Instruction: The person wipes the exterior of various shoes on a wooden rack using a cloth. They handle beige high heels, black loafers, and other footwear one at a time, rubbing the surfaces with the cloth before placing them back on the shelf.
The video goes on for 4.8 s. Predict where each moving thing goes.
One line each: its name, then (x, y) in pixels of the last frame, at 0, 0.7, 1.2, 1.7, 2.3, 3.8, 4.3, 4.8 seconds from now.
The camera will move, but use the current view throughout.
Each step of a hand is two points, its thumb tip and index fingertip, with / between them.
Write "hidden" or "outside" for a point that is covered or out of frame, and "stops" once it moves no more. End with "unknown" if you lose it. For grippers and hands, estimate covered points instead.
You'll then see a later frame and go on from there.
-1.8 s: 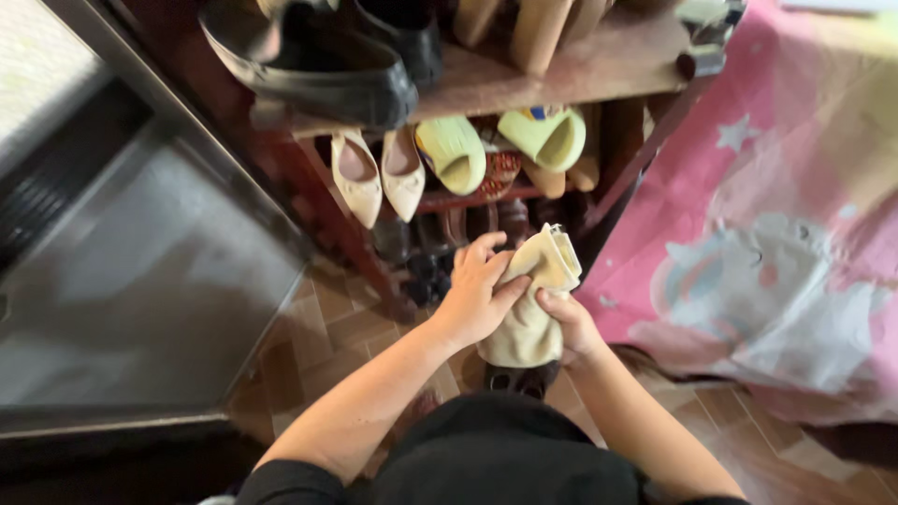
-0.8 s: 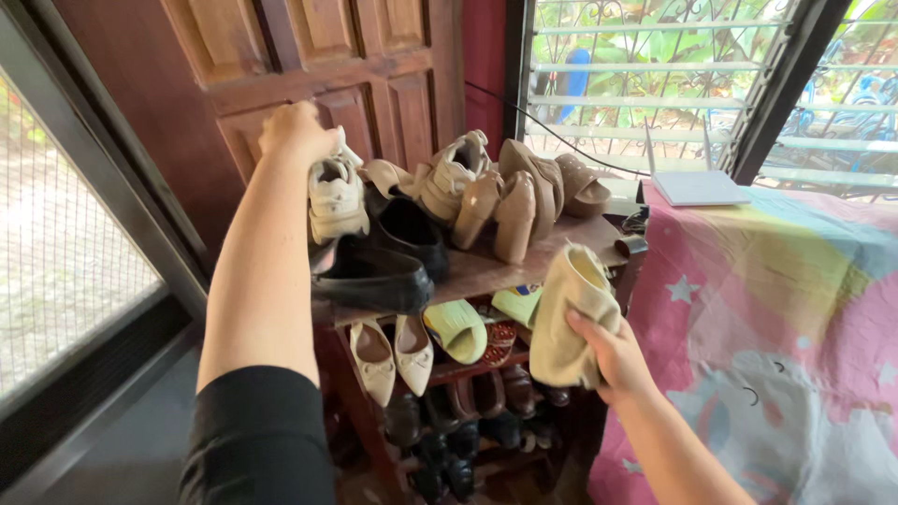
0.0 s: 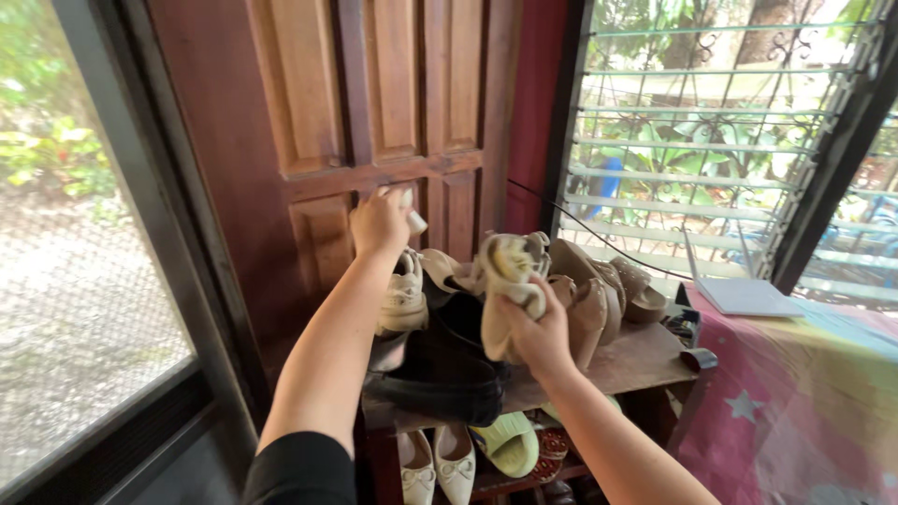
pale yellow cloth: (508, 288) (661, 475) outside outside outside outside outside outside
cream pointed slingback heel: (408, 213) (608, 445) outside outside outside outside outside outside
left hand: (407, 207)/(406, 194) outside outside outside outside outside (517, 497)/(585, 477) (502, 498)/(574, 478)
right hand: (503, 297)/(514, 274) outside/(642, 456) outside outside outside outside outside outside

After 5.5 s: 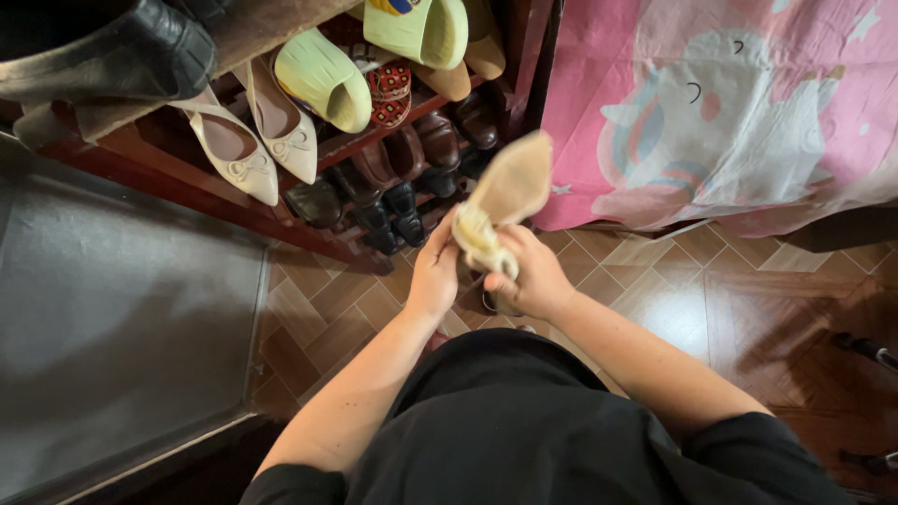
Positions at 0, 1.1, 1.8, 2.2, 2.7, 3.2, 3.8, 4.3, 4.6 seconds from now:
pale yellow cloth: (481, 241) (530, 164) (563, 213) (525, 218) (396, 99) (382, 114) (408, 100) outside outside
cream pointed slingback heel: (507, 194) (481, 229) (479, 252) (432, 172) (364, 31) (358, 55) (348, 51) (340, 47) (340, 47)
left hand: (456, 235)/(461, 205) (452, 260)/(453, 264) (431, 269)/(438, 261) (320, 182)/(383, 189) (296, 74)/(333, 60) (317, 106)/(335, 98) outside outside outside
right hand: (480, 283)/(485, 243) (545, 203)/(525, 165) (566, 209)/(555, 196) (510, 199)/(508, 198) (387, 45)/(386, 52) (378, 55)/(372, 76) (421, 49)/(398, 54) outside outside

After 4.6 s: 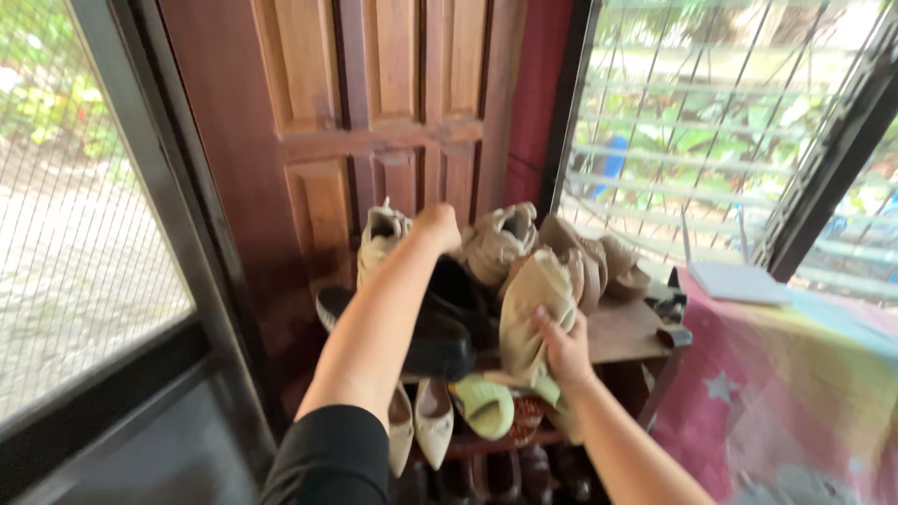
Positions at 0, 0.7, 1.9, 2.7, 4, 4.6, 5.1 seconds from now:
pale yellow cloth: (536, 316) (528, 321) (672, 445) outside (646, 491) (629, 483) outside
cream pointed slingback heel: (444, 236) (456, 239) (631, 495) outside outside outside (551, 495)
left hand: (456, 235)/(447, 228) (469, 200)/(455, 200) outside outside outside (495, 504)/(584, 498) (461, 493)/(538, 473)
right hand: (540, 311)/(536, 304) (532, 324)/(529, 310) (675, 480)/(688, 453) outside outside outside/(632, 496) outside

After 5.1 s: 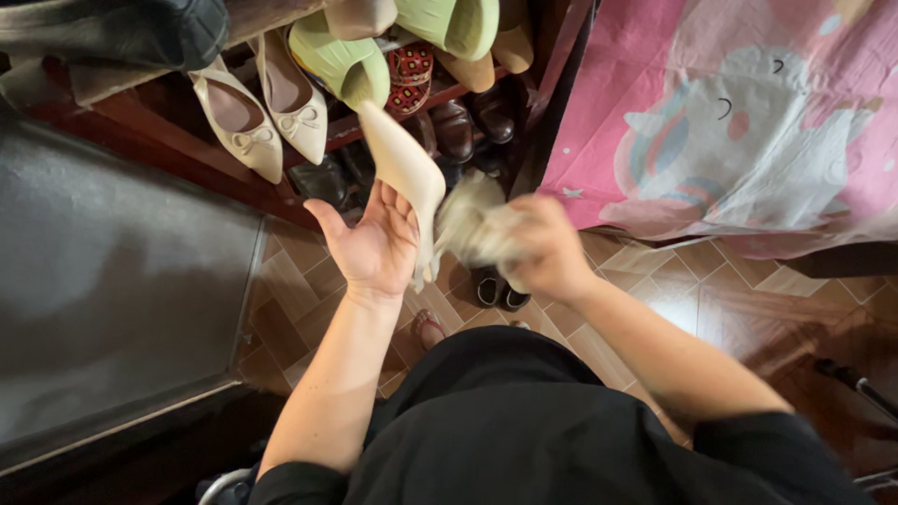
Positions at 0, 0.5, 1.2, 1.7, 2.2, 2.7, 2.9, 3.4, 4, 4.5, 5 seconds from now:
pale yellow cloth: (474, 222) (498, 277) (515, 272) (513, 293) (545, 286) (426, 225) (366, 183) (368, 172) (415, 62) (351, 151) (304, 169)
cream pointed slingback heel: (361, 17) (361, 17) (361, 17) (361, 17) (361, 17) (361, 17) (361, 17) (361, 17) outside (296, 64) (237, 85)
cream pointed slingback heel: (408, 180) (463, 180) (468, 185) (468, 218) (453, 252) (352, 115) (300, 89) (298, 83) (303, 90) (276, 92) (287, 88)
left hand: (303, 201)/(392, 160) (418, 206)/(451, 176) (444, 250)/(412, 222) (462, 255)/(478, 236) (396, 266)/(403, 229) (351, 194)/(312, 171) (336, 164)/(303, 140) (306, 127)/(280, 115) (317, 130)/(295, 116) (277, 136)/(270, 123) (269, 155)/(276, 143)
right hand: (506, 256)/(498, 237) (495, 241)/(478, 233) (506, 258)/(509, 249) (485, 259)/(483, 244) (516, 277)/(500, 258) (404, 186)/(400, 189) (335, 134)/(335, 136) (346, 137)/(360, 141) outside/(407, 6) (341, 89)/(339, 93) (283, 112)/(277, 116)

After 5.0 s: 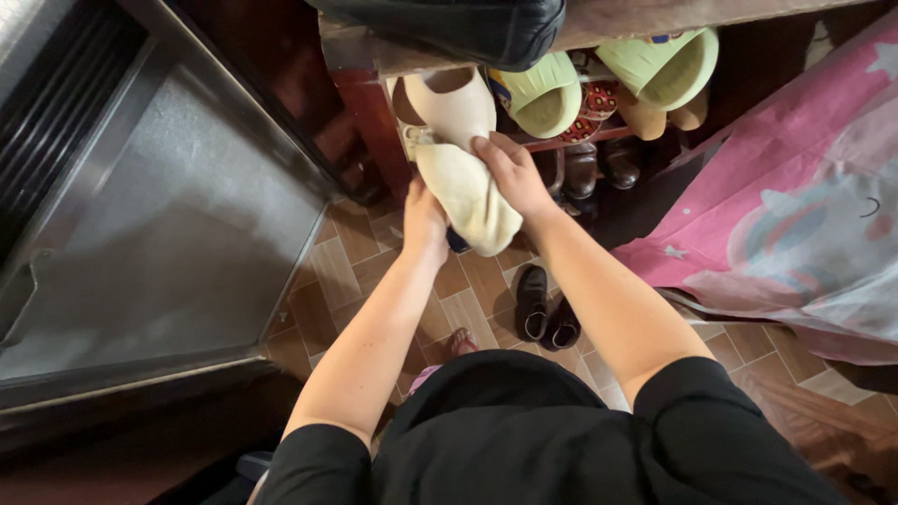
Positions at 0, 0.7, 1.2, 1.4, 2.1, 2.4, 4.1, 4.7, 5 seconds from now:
pale yellow cloth: (470, 196) (460, 211) (491, 199) (488, 199) (502, 193) (509, 226) (666, 315) (699, 145) (740, 18)
cream pointed slingback heel: (452, 104) (429, 109) (426, 118) (422, 116) (429, 114) (440, 135) stops
cream pointed slingback heel: (469, 110) (479, 108) (479, 111) (476, 112) (483, 114) (484, 133) stops
left hand: (436, 170)/(440, 160) (423, 154)/(440, 158) (440, 166)/(436, 158) (436, 160)/(430, 151) (432, 141)/(442, 139) (418, 156)/(434, 156) outside outside outside
right hand: (479, 140)/(464, 139) (460, 159)/(462, 166) (490, 149)/(486, 147) (493, 152)/(484, 148) (513, 145)/(492, 151) (520, 179)/(493, 184) (684, 300)/(670, 279) (704, 132)/(716, 92) (668, 43)/outside

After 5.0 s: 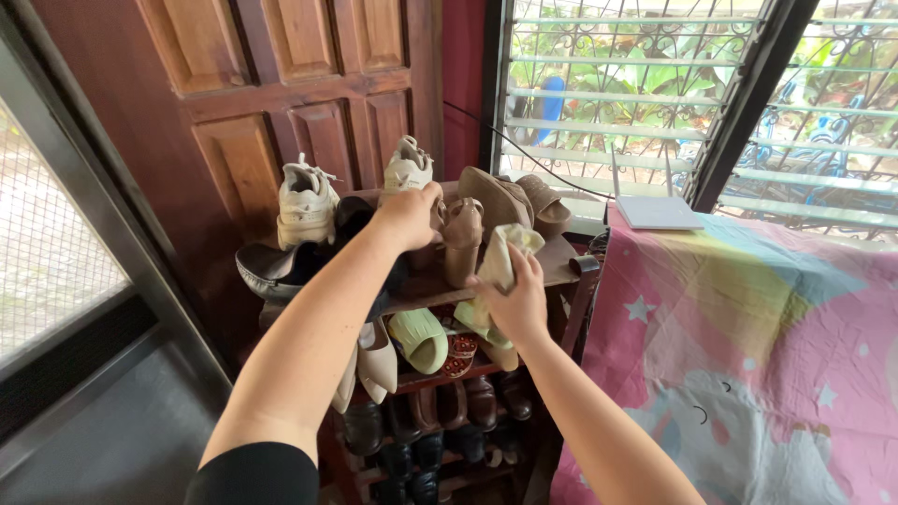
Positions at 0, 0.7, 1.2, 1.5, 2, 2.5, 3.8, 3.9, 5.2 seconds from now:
pale yellow cloth: (505, 264) (493, 260) (493, 267) (521, 362) (589, 464) outside (595, 483) (581, 485) outside
glossy tan block-heel sandal: (429, 231) (429, 217) (379, 158) (414, 298) (517, 459) (533, 480) (498, 449) (503, 451) (533, 486)
left hand: (439, 240)/(435, 200) (445, 199)/(428, 164) (395, 128)/(363, 89) (409, 341)/(367, 298) outside/(486, 480) outside outside (480, 503)/(455, 490) outside/(470, 483)
right hand: (471, 281)/(509, 246) (464, 271)/(497, 245) (471, 274)/(498, 249) (531, 348)/(522, 335) (580, 470)/(599, 441) outside (597, 495)/(597, 468) (578, 489)/(583, 470) (565, 490)/(551, 482)

